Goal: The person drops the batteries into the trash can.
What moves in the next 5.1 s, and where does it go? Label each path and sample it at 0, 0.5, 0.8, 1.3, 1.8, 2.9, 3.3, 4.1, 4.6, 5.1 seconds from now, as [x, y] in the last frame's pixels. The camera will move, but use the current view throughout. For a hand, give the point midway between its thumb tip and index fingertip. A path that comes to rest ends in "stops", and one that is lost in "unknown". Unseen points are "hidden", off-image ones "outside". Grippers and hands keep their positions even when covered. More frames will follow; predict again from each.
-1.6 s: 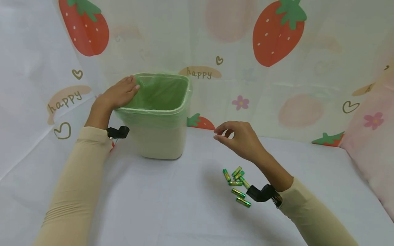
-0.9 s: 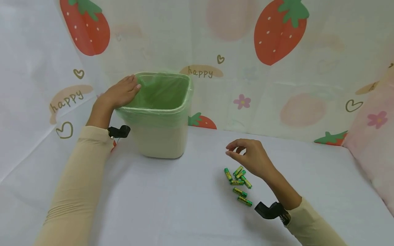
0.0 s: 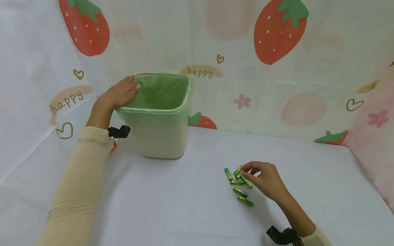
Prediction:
green and gold battery: [247, 182] [247, 182] [247, 182] [247, 182] [247, 182] [248, 182] [249, 180] [241, 169] [231, 161] [221, 152]
right hand: [236, 169] [240, 173] [240, 174] [241, 178] [242, 179] [244, 181] [245, 180] [236, 166] [227, 160] [218, 150]

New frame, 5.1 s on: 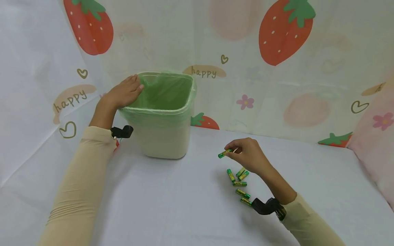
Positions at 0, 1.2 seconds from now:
green and gold battery: [225, 153] [201, 122]
right hand: [221, 151] [199, 122]

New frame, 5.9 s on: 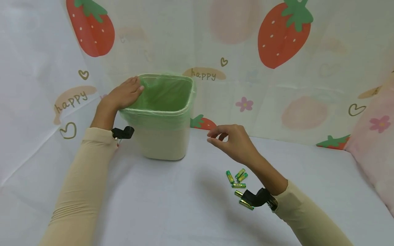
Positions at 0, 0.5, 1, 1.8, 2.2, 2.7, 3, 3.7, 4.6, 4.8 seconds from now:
right hand: [205, 139] [212, 152] [217, 163] [232, 172] [235, 172] [237, 174] [236, 177] [234, 181] stops

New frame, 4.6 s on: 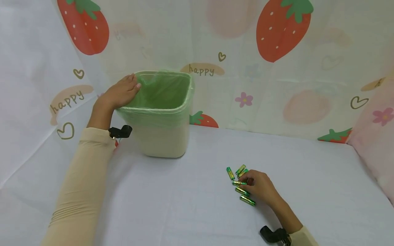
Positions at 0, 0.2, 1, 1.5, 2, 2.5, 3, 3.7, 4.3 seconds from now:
green and gold battery: [239, 183] [239, 183] [239, 179] [234, 171] [229, 160] [221, 147] [212, 135] [200, 118] [188, 105]
right hand: [234, 180] [234, 180] [233, 177] [228, 170] [223, 159] [216, 148] [207, 137] [198, 121] [186, 108]

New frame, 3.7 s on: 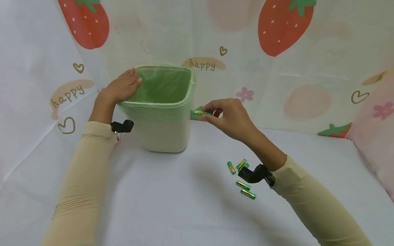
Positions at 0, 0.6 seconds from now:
green and gold battery: [203, 113] [191, 99]
right hand: [200, 116] [188, 102]

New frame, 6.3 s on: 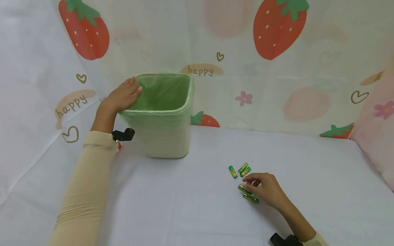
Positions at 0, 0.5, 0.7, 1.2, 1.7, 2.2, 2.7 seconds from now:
right hand: [238, 181] [239, 184] [239, 184] [241, 185] stops

